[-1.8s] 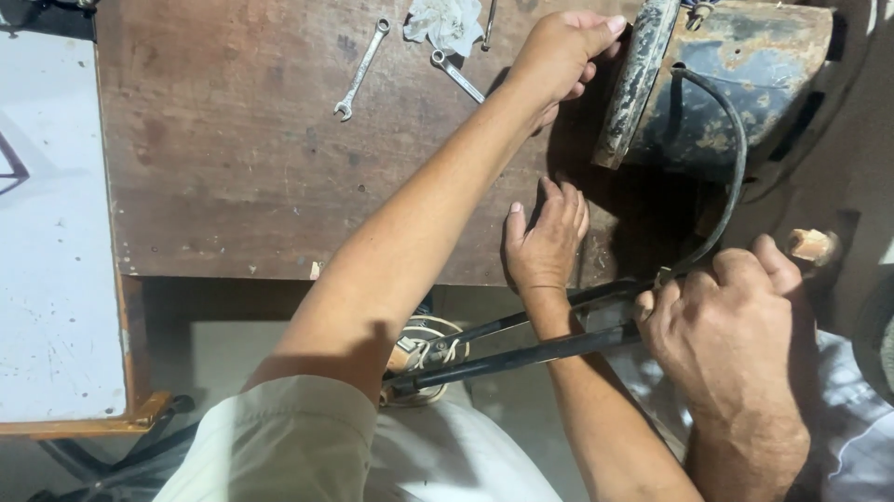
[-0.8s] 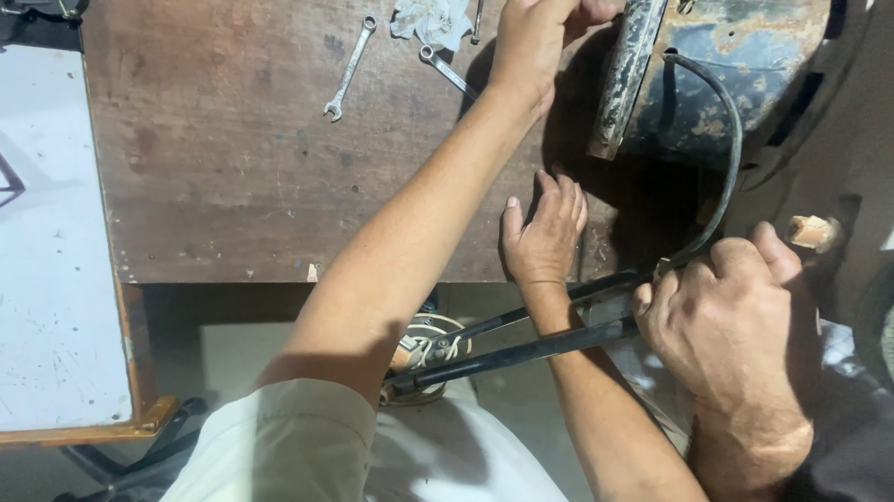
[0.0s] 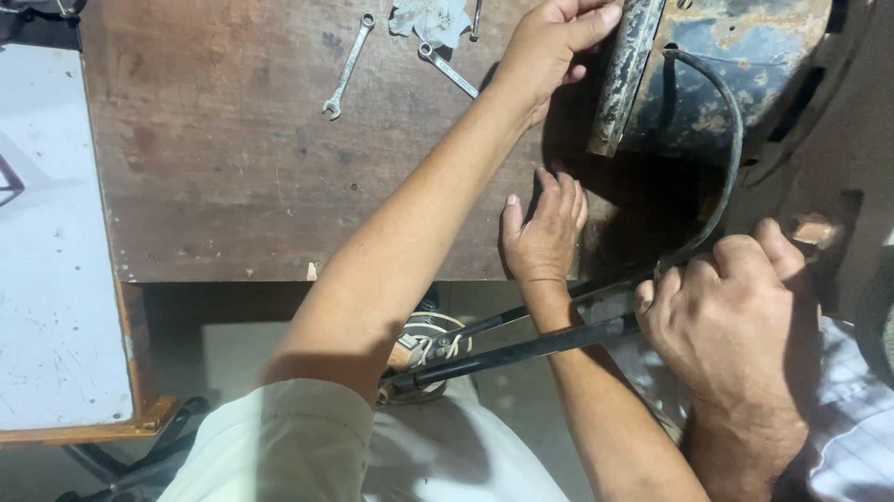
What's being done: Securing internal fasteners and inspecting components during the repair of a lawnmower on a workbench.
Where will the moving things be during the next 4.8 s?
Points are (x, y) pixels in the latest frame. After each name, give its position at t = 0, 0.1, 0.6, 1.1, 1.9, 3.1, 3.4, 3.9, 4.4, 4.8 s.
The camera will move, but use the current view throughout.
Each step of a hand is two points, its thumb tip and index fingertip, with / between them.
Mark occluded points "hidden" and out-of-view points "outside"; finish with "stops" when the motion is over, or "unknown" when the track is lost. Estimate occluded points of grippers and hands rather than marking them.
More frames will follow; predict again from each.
green electric lawnmower: (782, 106) (782, 106) (782, 106) (782, 106) (782, 106) (631, 169) (578, 128) (569, 153) (565, 135) (557, 132)
long thin metal bolt: hidden hidden hidden hidden hidden hidden hidden hidden (657, 388) (590, 379)
left hand: (617, 15)/(619, 13) (609, 1)/(608, 28) (608, 29)/(600, 21) (448, 212)/(456, 203) (359, 395)/(366, 375) (458, 302)/(431, 297) (431, 280)/(410, 281) (445, 295)/(425, 297) (447, 288)/(434, 285) (441, 289)/(430, 284)
right hand: (516, 201)/(542, 172) (512, 199)/(543, 169) (509, 198)/(539, 169) (511, 190)/(539, 161) (490, 184)/(523, 154) (607, 214)/(571, 230) (604, 257)/(581, 265) (734, 195)/(745, 213) (665, 413)/(651, 400) (621, 440)/(608, 425)

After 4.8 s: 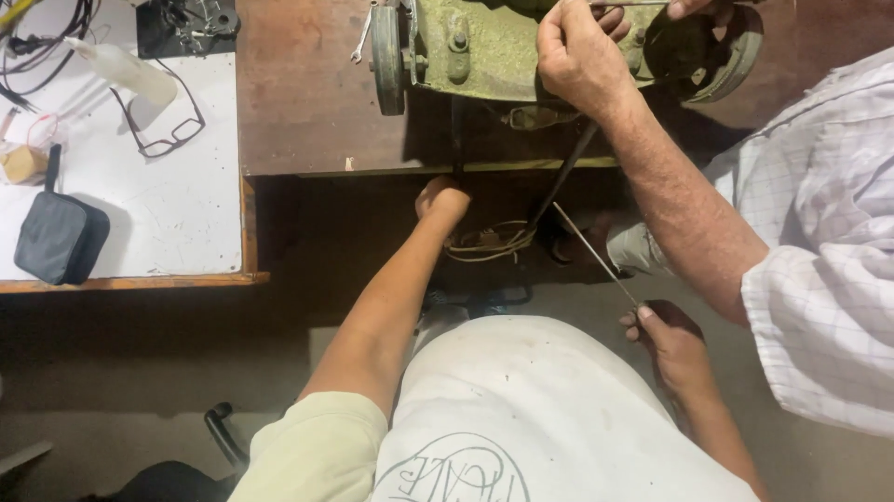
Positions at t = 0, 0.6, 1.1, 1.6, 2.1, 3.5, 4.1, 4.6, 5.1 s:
long thin metal bolt: (598, 257) (556, 269) (548, 133) outside outside outside hidden hidden hidden
left hand: (459, 201)/(452, 204) (495, 230)/(500, 215) (418, 204)/(428, 197) (366, 140)/(375, 158) (370, 126)/(388, 156) (362, 124)/(378, 153) stops
right hand: (637, 307)/(631, 309) (616, 306)/(612, 304) (631, 128)/(632, 129) outside outside (533, 13)/outside outside outside (536, 7)/outside

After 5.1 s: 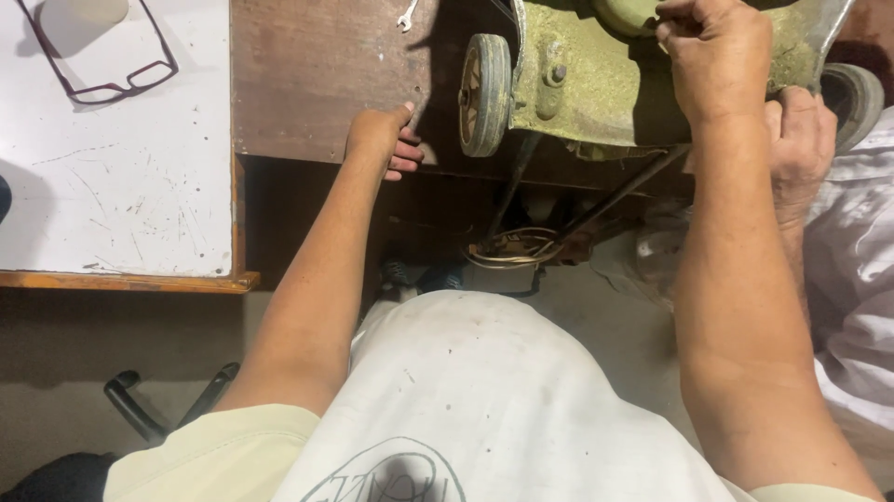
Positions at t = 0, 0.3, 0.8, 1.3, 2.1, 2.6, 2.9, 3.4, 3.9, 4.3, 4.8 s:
left hand: (409, 106)/(417, 140) (408, 106)/(417, 141) (409, 104)/(417, 140) (407, 106)/(418, 141) (409, 106)/(424, 144) (409, 110)/(422, 144) (405, 112)/(420, 147) (410, 110)/(422, 146) (412, 105)/(412, 148) (397, 118)/(389, 149) (402, 119)/(392, 148)
right hand: (663, 26)/(656, 9) (665, 12)/(662, 20) (665, 15)/(671, 18) (654, 2)/(670, 30) (672, 17)/(688, 19) outside/(688, 7) (657, 19)/(677, 0) (648, 20)/(674, 19) (648, 29)/(654, 24) (641, 28)/(646, 19) (637, 31)/(645, 26)

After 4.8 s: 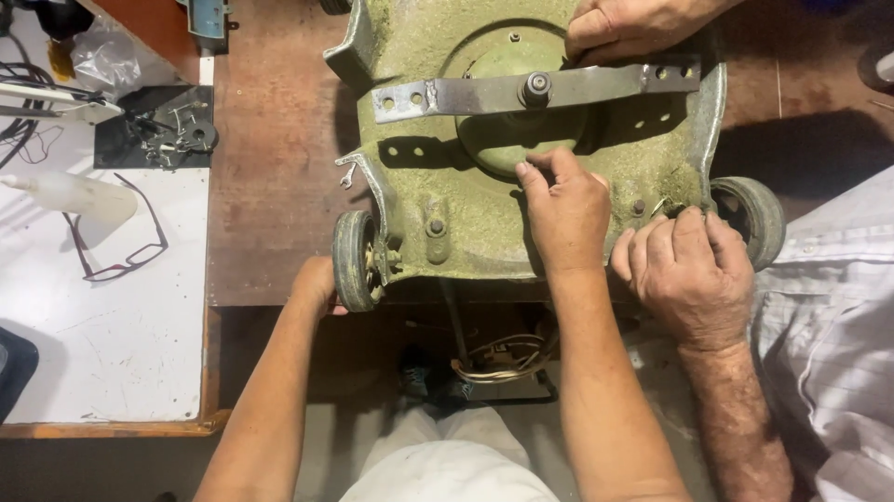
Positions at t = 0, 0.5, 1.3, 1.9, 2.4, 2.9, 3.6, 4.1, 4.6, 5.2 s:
green electric lawnmower: (531, 128) (531, 128) (531, 128) (531, 128) (531, 128) (531, 128) (531, 128) (531, 128) (530, 167) (537, 172)
left hand: (356, 252)/(355, 276) (357, 251)/(355, 275) (357, 245)/(363, 269) (362, 252)/(378, 274) (314, 370)/(318, 373) (323, 428)/(315, 423) (333, 416)/(334, 406) (369, 278)/(373, 280) (379, 265)/(383, 274) (389, 265)/(387, 278)
right hand: (520, 168)/(530, 161) (516, 164)/(528, 156) (483, 374)/(486, 350) (434, 416)/(449, 393) outside/(536, 480) outside outside/(537, 495) (494, 407)/(507, 385) (449, 306)/(464, 321) (451, 304)/(463, 313)

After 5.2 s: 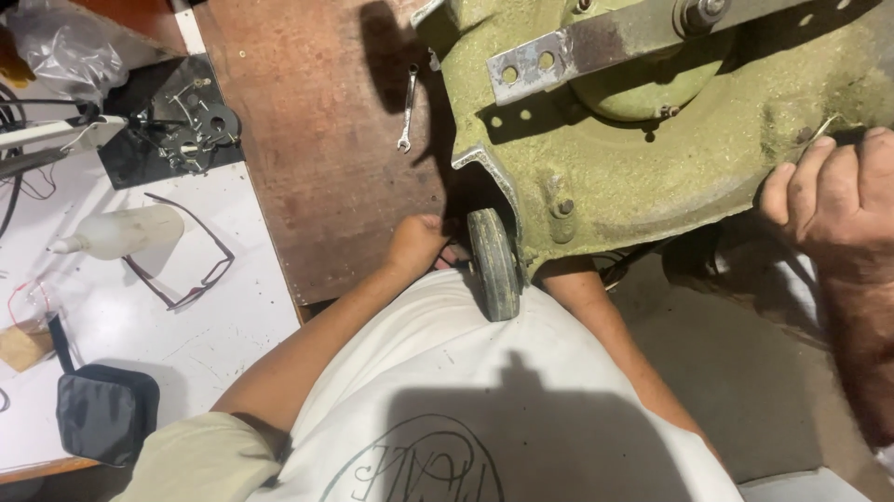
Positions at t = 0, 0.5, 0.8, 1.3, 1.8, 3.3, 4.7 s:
green electric lawnmower: (657, 119) (654, 119) (655, 118) (651, 113) (633, 87) (631, 89) (638, 93)
right hand: (535, 258)/(546, 262) (561, 289)/(570, 291) (553, 291)/(562, 293) (549, 297)/(558, 298) (561, 272)/(571, 272) (555, 276)/(566, 274) (548, 276)/(560, 273)

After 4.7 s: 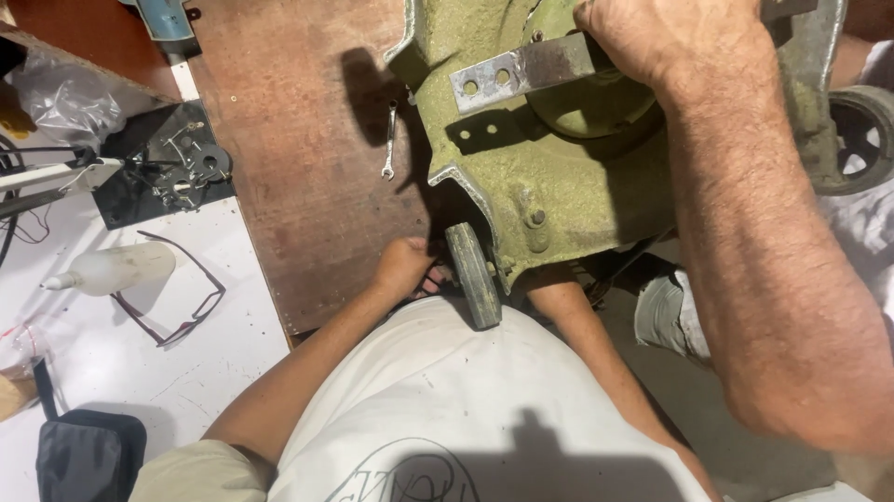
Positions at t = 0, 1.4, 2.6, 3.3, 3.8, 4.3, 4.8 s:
green electric lawnmower: (601, 119) (600, 125) (584, 126) (564, 138) (546, 159) (549, 192) (560, 188)
left hand: (444, 247)/(442, 259) (445, 248)/(443, 258) (442, 246)/(438, 257) (365, 232)/(378, 259) stops
right hand: (537, 295)/(548, 292) (533, 298)/(545, 294) (511, 259)/(523, 255) (497, 256)/(514, 261) (494, 262)/(512, 270) (497, 291)/(510, 282) (465, 260)/(478, 269)

